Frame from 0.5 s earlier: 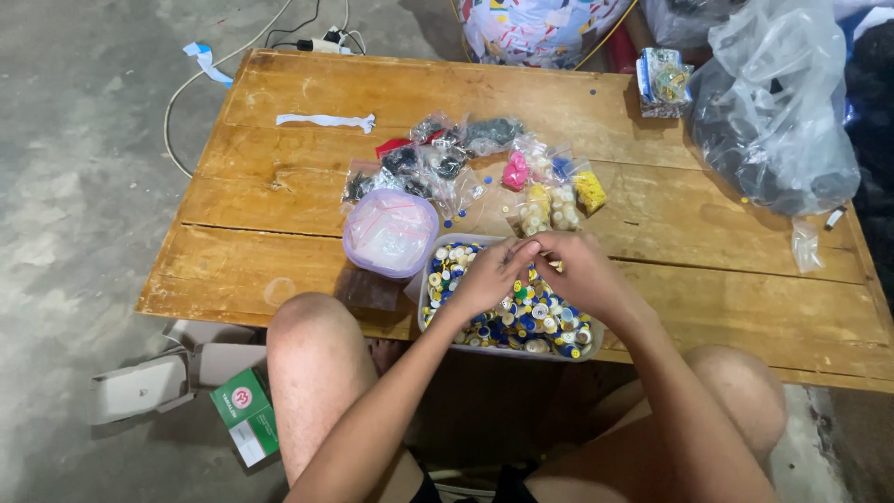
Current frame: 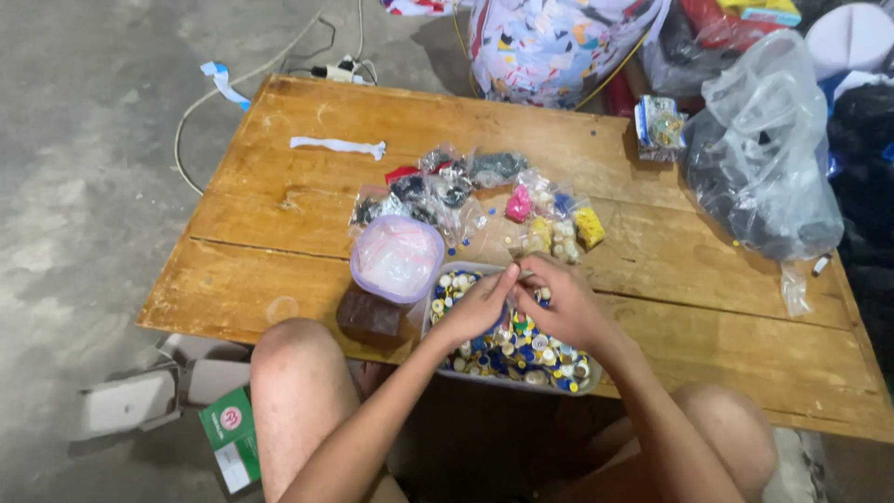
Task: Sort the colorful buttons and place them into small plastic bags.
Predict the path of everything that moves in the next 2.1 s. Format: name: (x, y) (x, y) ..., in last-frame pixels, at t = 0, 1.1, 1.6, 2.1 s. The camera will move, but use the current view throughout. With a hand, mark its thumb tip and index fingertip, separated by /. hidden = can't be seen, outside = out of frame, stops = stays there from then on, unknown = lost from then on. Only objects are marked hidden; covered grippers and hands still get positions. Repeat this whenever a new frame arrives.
small clear plastic bag of blue buttons: (503, 307) (486, 279) (484, 270) (479, 303)
left hand: (517, 267)/(530, 297) (482, 243)/(515, 266) (483, 235)/(505, 241) (484, 283)/(495, 297)
right hand: (514, 294)/(512, 282) (525, 326)/(525, 296) (520, 299)/(513, 289) (523, 303)/(510, 298)

